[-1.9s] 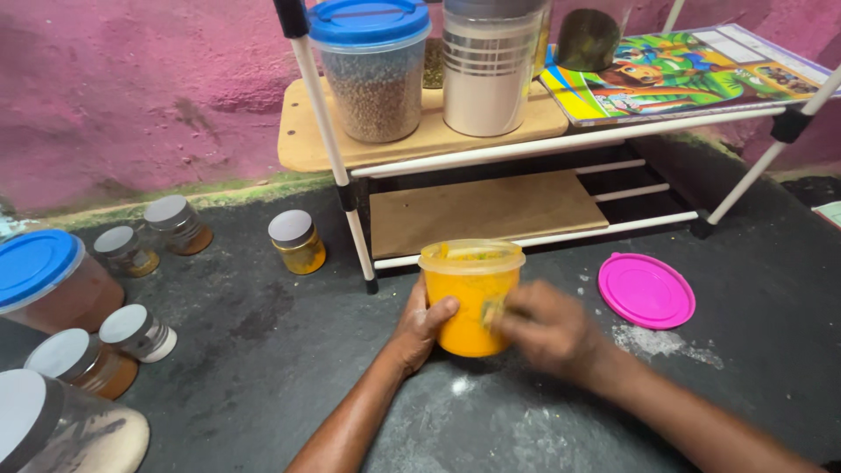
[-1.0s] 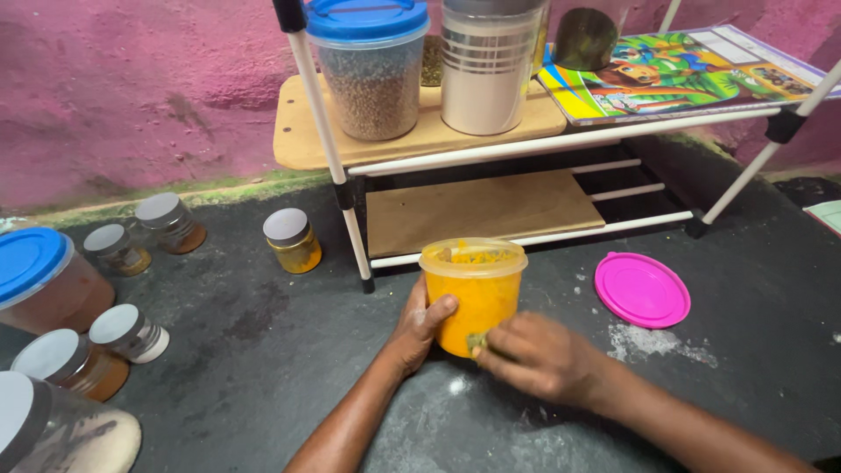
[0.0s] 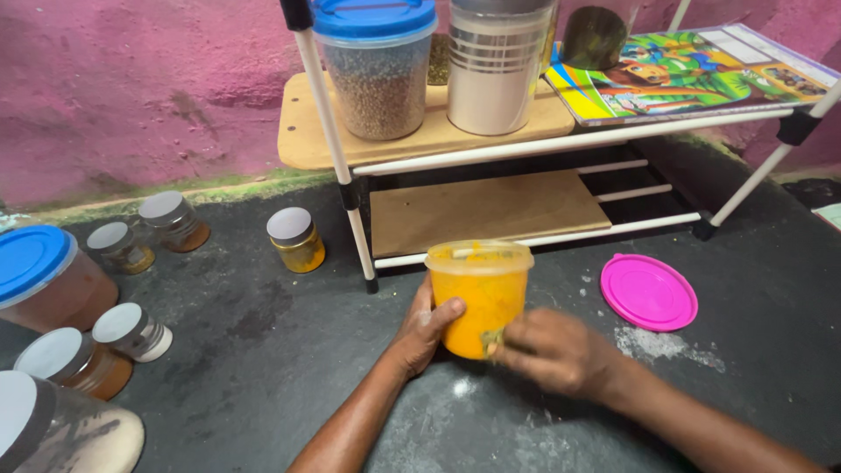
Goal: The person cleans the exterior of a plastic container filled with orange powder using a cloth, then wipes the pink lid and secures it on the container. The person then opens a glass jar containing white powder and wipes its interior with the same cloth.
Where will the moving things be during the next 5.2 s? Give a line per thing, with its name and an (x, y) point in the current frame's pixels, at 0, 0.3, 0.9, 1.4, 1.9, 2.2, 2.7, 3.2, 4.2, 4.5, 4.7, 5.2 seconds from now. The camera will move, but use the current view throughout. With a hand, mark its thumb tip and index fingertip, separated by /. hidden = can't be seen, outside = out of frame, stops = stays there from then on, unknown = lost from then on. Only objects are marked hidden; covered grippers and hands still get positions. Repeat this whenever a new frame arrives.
small stained cloth: (494, 342) (499, 311) (499, 328) (501, 292) (501, 298) (498, 314) (504, 288) (477, 347) (514, 287) (492, 333) (498, 323) (486, 344)
right hand: (507, 348)/(494, 337) (512, 325)/(500, 316) (513, 331)/(499, 325) (511, 308)/(499, 300) (512, 305)/(500, 296) (511, 325)/(501, 312) (513, 308)/(500, 296) (495, 351)/(484, 340) (518, 302)/(510, 294) (505, 339)/(496, 329) (505, 330)/(499, 323) (498, 358)/(489, 346)

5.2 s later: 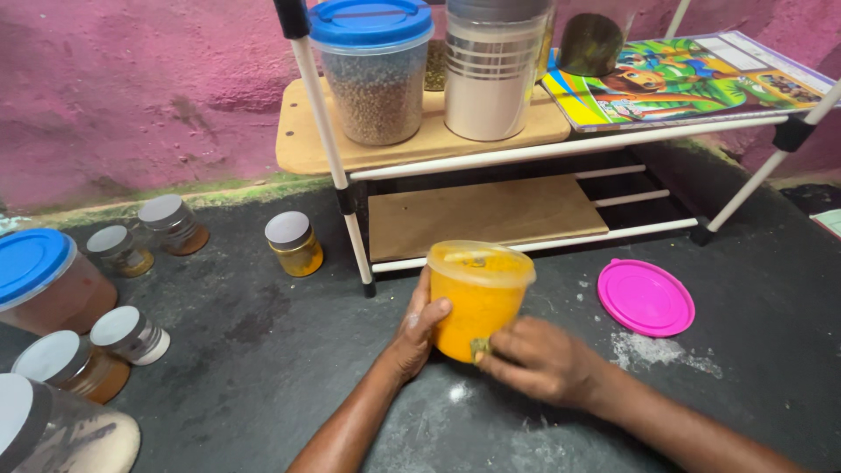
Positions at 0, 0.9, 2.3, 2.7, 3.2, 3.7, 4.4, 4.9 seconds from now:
plastic container of orange powder: (477, 301) (480, 302) (473, 300) (473, 302) (469, 302) (473, 305) (452, 285) (439, 271)
small stained cloth: (481, 348) (515, 289) (503, 302) (503, 301) (491, 345) (503, 332) (510, 309) (506, 306)
left hand: (444, 305)/(444, 256) (457, 308)/(457, 261) (450, 306)/(450, 255) (449, 303)/(450, 257) (440, 298)/(454, 260) (455, 310)/(457, 266) (430, 301)/(433, 249) (423, 296)/(413, 247)
right hand: (493, 362)/(484, 350) (527, 304)/(515, 293) (510, 317)/(501, 312) (510, 312)/(500, 303) (500, 346)/(494, 340) (518, 336)/(506, 331) (514, 306)/(513, 295) (511, 304)/(512, 295)

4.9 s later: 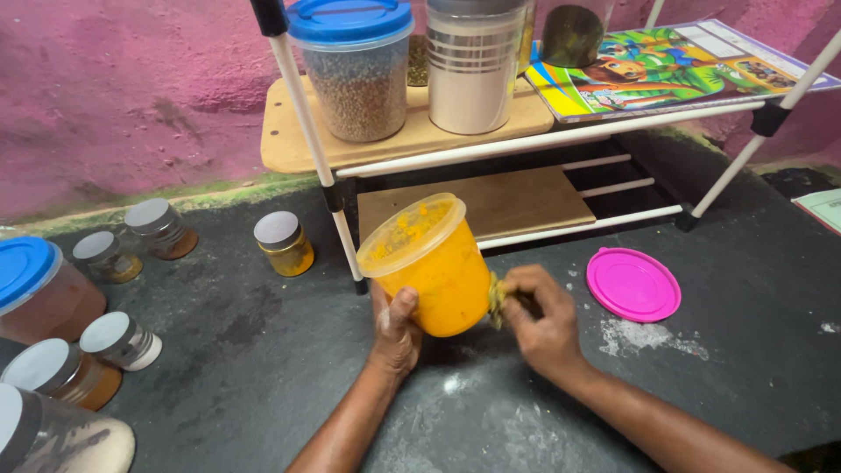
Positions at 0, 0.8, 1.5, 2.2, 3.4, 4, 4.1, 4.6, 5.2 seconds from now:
plastic container of orange powder: (428, 267) (444, 264) (437, 259) (447, 260) (432, 275) stops
pink plastic lid: (633, 284) (633, 284) (633, 284) (633, 284) (633, 284) (567, 291) (563, 282) (557, 286) (563, 290)
small stained cloth: (497, 300) (477, 342) (496, 324) (521, 287) (632, 244) (583, 256) (582, 253) (566, 251) (537, 264)
left hand: (412, 292)/(403, 244) (460, 310)/(391, 239) (458, 304)/(381, 241) (473, 306)/(420, 253) (462, 304)/(383, 232) (548, 378)/(565, 337) (553, 365)/(547, 294) (529, 294)/(506, 259) (544, 302)/(517, 259)
right hand: (501, 298)/(503, 289) (477, 316)/(469, 300) (501, 302)/(497, 289) (515, 285)/(518, 275) (629, 256)/(621, 238) (587, 263)/(576, 251) (587, 265)/(575, 252) (571, 276)/(554, 254) (542, 285)/(538, 271)

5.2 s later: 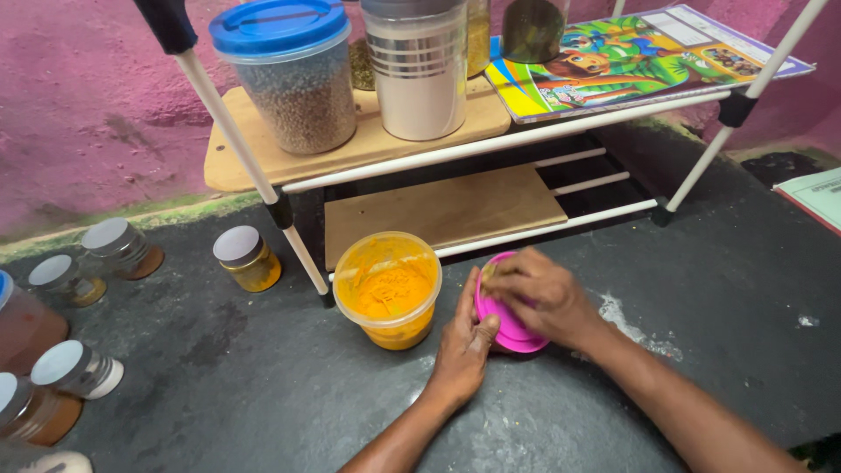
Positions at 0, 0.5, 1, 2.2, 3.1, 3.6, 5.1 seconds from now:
pink plastic lid: (513, 304) (510, 307) (511, 308) (506, 307) (483, 291) (480, 291) (496, 291)
small stained cloth: (490, 275) (482, 299) (501, 272) (486, 302) (508, 318) (513, 307) (493, 306)
left hand: (498, 315)/(473, 269) (472, 299)/(481, 266) (470, 301)/(481, 268) (473, 302)/(481, 270) (450, 294)/(466, 268) (448, 294)/(464, 268) (463, 295)/(473, 267)
right hand: (496, 297)/(491, 282) (489, 311)/(484, 294) (498, 296)/(498, 281) (493, 310)/(493, 297) (514, 325)/(506, 314) (524, 305)/(517, 297) (491, 309)/(494, 300)

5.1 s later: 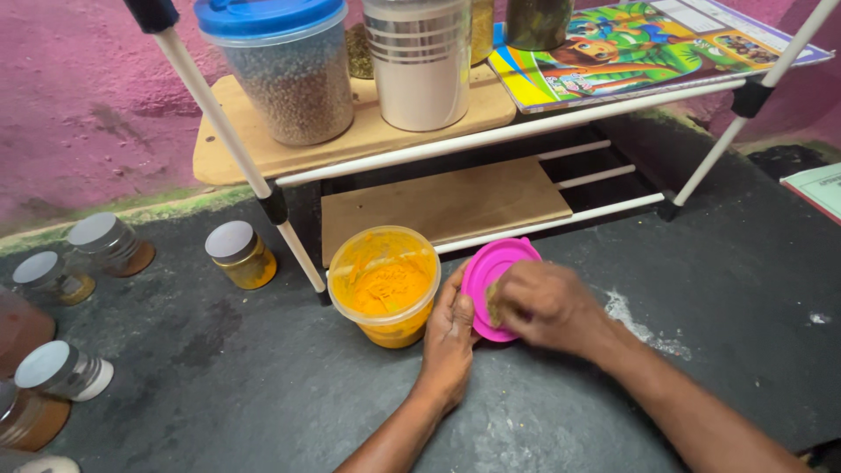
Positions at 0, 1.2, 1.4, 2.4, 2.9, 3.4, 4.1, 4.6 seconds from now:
small stained cloth: (497, 304) (489, 287) (504, 267) (520, 253) (486, 309) (508, 315) (529, 264) (484, 313)
left hand: (466, 293)/(475, 263) (461, 292)/(470, 263) (465, 295)/(473, 267) (474, 293)/(471, 260) (480, 297)/(478, 264) (470, 291)/(468, 260) (483, 299)/(473, 262) (475, 295)/(477, 263)
right hand: (495, 307)/(498, 298) (502, 311)/(484, 288) (506, 281)/(497, 265) (514, 266)/(515, 254) (498, 315)/(500, 307) (511, 316)/(508, 306) (535, 269)/(540, 258) (492, 318)/(498, 315)

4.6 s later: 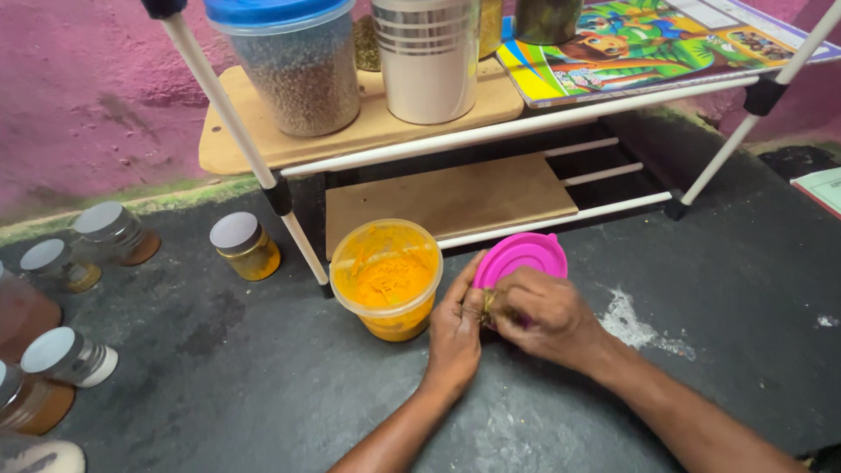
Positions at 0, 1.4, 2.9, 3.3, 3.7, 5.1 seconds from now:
pink plastic lid: (520, 279) (508, 292) (518, 285) (530, 285) (528, 278) (522, 287)
small stained cloth: (490, 306) (510, 262) (535, 243) (548, 240) (561, 234) (551, 247)
left hand: (481, 287)/(484, 256) (498, 294)/(497, 265) (510, 303)/(509, 282) (514, 302)/(509, 288) (514, 305)/(509, 290) (509, 309)/(506, 294)
right hand: (498, 311)/(504, 308) (524, 284)/(516, 275) (537, 269)/(534, 260) (537, 267)/(535, 255) (553, 248)/(558, 238) (551, 257)/(554, 240)

